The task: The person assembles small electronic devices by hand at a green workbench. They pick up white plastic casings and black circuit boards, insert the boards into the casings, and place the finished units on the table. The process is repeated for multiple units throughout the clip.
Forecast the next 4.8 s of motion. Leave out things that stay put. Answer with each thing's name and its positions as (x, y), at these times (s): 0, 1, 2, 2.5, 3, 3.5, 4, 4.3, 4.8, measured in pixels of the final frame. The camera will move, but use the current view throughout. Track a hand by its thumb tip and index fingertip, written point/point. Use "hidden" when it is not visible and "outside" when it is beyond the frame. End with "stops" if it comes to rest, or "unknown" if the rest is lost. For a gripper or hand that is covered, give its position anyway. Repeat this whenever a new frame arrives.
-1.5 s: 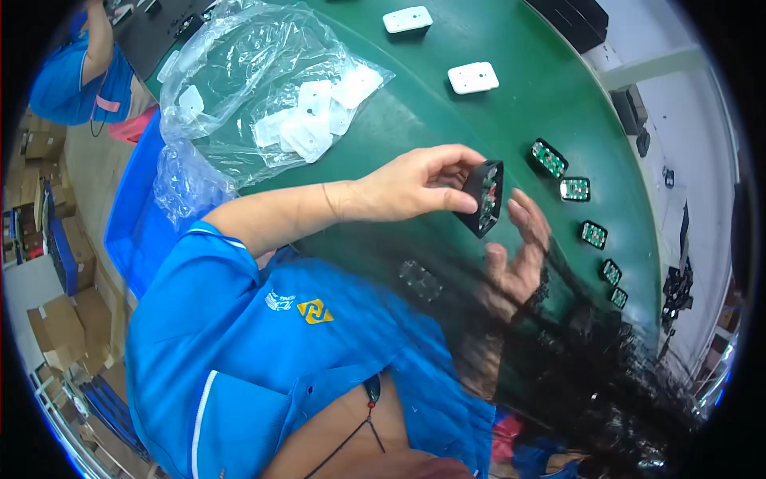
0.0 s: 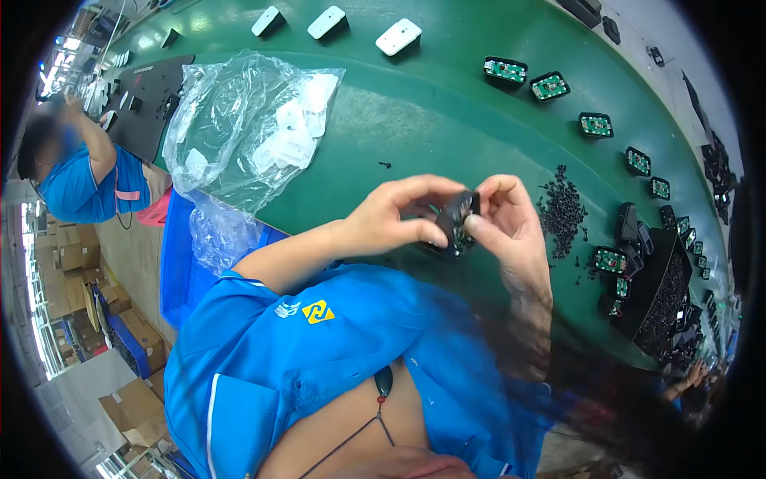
black casing with green circuit board: (456, 223) (466, 154) (463, 142) stops
white plastic cover: hidden hidden (397, 177) (433, 178) (435, 183) (455, 160) (455, 150) (440, 174) (443, 153)
left hand: (445, 248)/(464, 190) (301, 116)/(292, 102) (396, 165)/(413, 153) (440, 171)/(451, 164) (442, 176)/(451, 170) (461, 166)/(467, 151) (453, 170)/(454, 156) (442, 161)/(447, 158) (430, 147)/(433, 146)
right hand: (471, 220)/(483, 196) (505, 141)/(504, 136) (558, 169)/(560, 168) (544, 175)/(554, 171) (575, 181)/(580, 185) (484, 154)/(496, 143) (470, 150)/(476, 145) (459, 170)/(464, 164) (456, 172)/(462, 169)

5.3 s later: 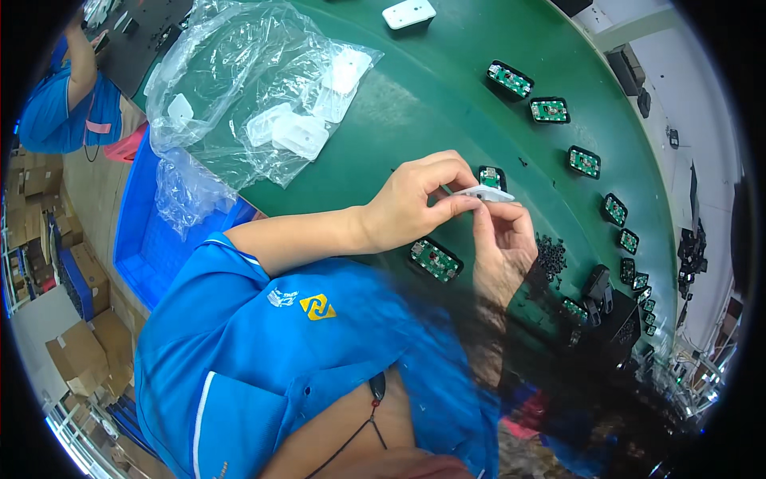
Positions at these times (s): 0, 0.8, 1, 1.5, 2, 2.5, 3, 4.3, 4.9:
black casing with green circuit board: (510, 81) (510, 81) (510, 81) (510, 81) (510, 81) (510, 81) (510, 81) (477, 108) (487, 218)
white plastic cover: (483, 194) (473, 194) (469, 197) (460, 198) (462, 197) (460, 207) (461, 201) (435, 142) (435, 142)
small black pin: (480, 198) hidden hidden hidden hidden (459, 207) (456, 196) hidden (438, 137)
left hand: (469, 202)/(475, 193) (460, 192)/(458, 191) (457, 199)/(454, 197) (445, 190)/(452, 187) (451, 192)/(451, 191) (452, 204)/(450, 202) (436, 179)/(449, 170) (466, 96)/(476, 89) (479, 217)/(491, 213)
right hand: (477, 208)/(484, 210) (469, 207)/(490, 186) (466, 204)/(480, 202) (457, 201)/(470, 204) (453, 204)/(464, 192) (459, 214)/(465, 210) (458, 209)/(466, 201) (464, 140)/(502, 85) (494, 232)/(511, 223)

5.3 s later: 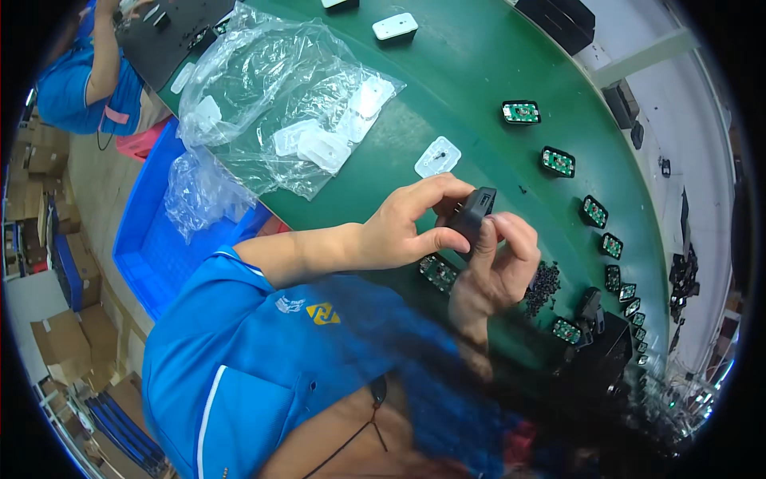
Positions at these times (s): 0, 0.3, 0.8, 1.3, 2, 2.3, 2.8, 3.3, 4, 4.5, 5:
black casing with green circuit board: (472, 220) (459, 228) (460, 239) (477, 216) (498, 178) (490, 175) (456, 178) (437, 122) (414, 65) (406, 50) (406, 50)
white plastic cover: (438, 158) (438, 158) (438, 158) (438, 158) (438, 158) (446, 167) hidden hidden (414, 63) (404, 44) (404, 44)
left hand: (465, 252)/(474, 200) (451, 249)/(463, 203) (444, 267)/(472, 211) (458, 188)/(458, 218) (441, 158)/(469, 139) (443, 180)/(469, 146) (425, 165)/(457, 153) (420, 181)/(457, 167) (413, 48)/(410, 61) (347, 12)/(338, 9) (286, 134)/(285, 112)
right hand: (481, 222)/(498, 219) (464, 232)/(472, 227) (470, 243)/(480, 238) (503, 236)/(488, 190) (500, 197)/(513, 173) (492, 192)/(502, 164) (466, 194)/(467, 165) (470, 199)/(466, 171) (565, 246)/(571, 240) (551, 252)/(556, 253) (555, 239)/(558, 234)

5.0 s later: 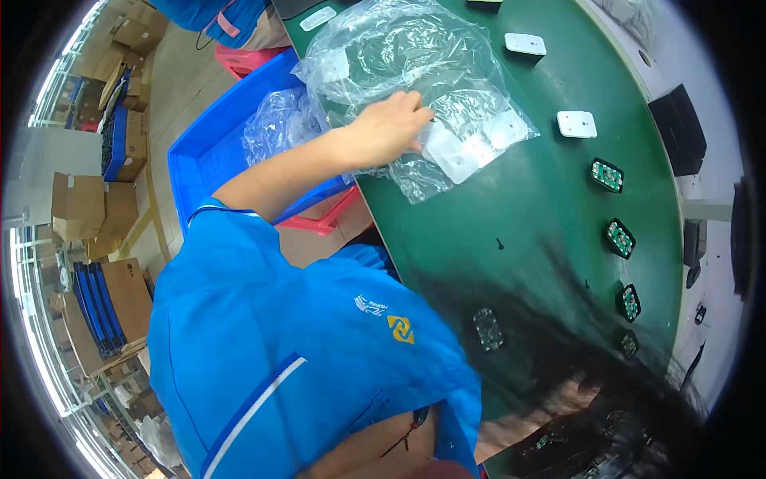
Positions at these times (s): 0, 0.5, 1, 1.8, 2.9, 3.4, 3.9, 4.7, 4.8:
black casing with green circuit board: (619, 238) (619, 238) (619, 238) (619, 238) (619, 238) (619, 238) (619, 234) (570, 271) (562, 285)
white plastic cover: hidden (402, 73) (516, 235) (534, 303) (539, 305) (534, 314) (530, 244) (540, 260) (540, 260)
small black pin: hidden hidden (542, 307) (543, 314) hidden hidden (534, 238) hidden hidden
left hand: (417, 142)/(427, 119) (404, 87)/(409, 49) (489, 238)/(525, 239) (533, 302)/(541, 300) (531, 310)/(529, 306) (531, 313)/(532, 311) (540, 219)/(544, 219) (568, 262)/(579, 247) (566, 270)/(575, 268)
right hand: (590, 363)/(594, 359) (576, 337)/(583, 328) (543, 314)/(565, 300) (537, 324)/(546, 326) (529, 320)/(534, 323) (533, 319)/(543, 323) (598, 229)/(626, 214) (552, 305)/(604, 263) (563, 321)/(602, 279)

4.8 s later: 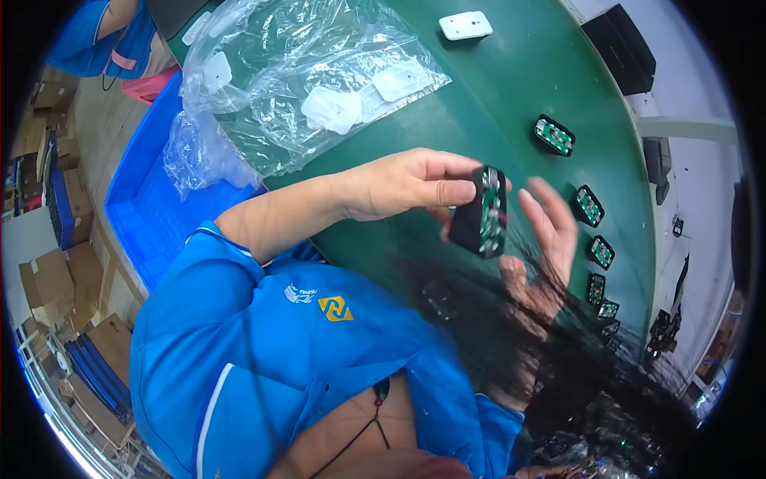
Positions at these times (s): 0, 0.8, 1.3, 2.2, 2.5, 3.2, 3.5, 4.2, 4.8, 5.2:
black casing with green circuit board: (480, 212) (421, 322) (473, 277) (463, 276) (465, 281) (484, 270) (515, 244) (503, 197) (484, 197) (479, 209)
white plastic cover: (453, 191) (453, 191) (453, 191) (453, 191) (453, 191) (453, 191) (453, 187) (477, 187) hidden hidden
left hand: (475, 194)/(499, 190) (440, 294)/(447, 317) (451, 324)/(500, 243) (448, 313)/(500, 260) (448, 315)/(504, 267) (478, 279)/(507, 239) (451, 208)/(451, 159) (447, 164)/(492, 150) (436, 185)/(484, 183) (438, 201)/(482, 191)
right hand: (491, 253)/(529, 193) (441, 349)/(435, 337) (480, 290)/(507, 295) (474, 281)/(488, 280) (477, 284)/(490, 286) (515, 279)/(477, 239) (512, 257)/(528, 248) (510, 220)/(523, 194) (500, 212)/(499, 184) (496, 221)/(496, 195)

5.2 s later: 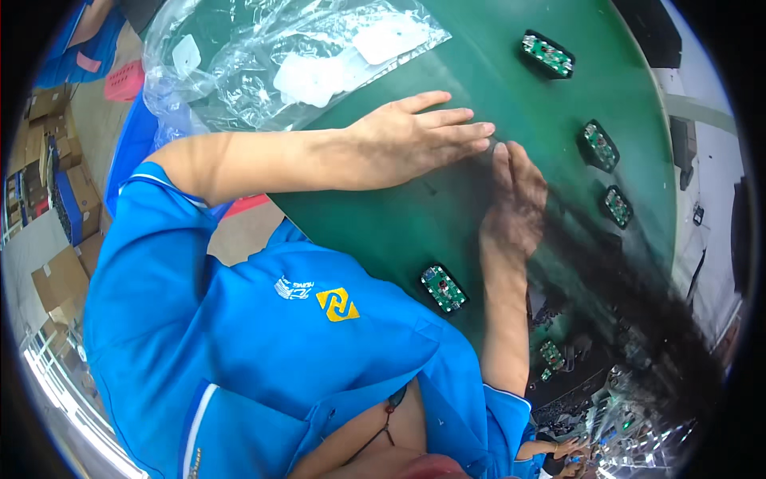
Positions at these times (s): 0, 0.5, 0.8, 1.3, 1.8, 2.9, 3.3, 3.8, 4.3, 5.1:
black casing with green circuit board: (481, 165) (509, 144) (520, 141) outside outside outside outside outside outside hidden
white plastic cover: hidden hidden (525, 139) outside outside outside outside outside outside hidden
white plastic cover: hidden hidden hidden hidden hidden (309, 78) (309, 78) (308, 25) (302, 64) (462, 308)
left hand: (431, 157)/(482, 144) (484, 139)/(501, 113) (511, 134)/(515, 120) outside outside (298, 129)/(327, 122) (289, 64)/(304, 60) (326, 55)/(318, 25) (304, 55)/outside (483, 274)/(492, 264)
right hand: (500, 179)/(498, 149) (504, 157)/(529, 121) (520, 146)/(531, 114) (643, 286)/(646, 265) (564, 295)/(573, 293) (575, 308)/(581, 301) (544, 302)/(560, 298) (553, 305)/(558, 306) (577, 313)/(580, 308) (502, 276)/(511, 273)

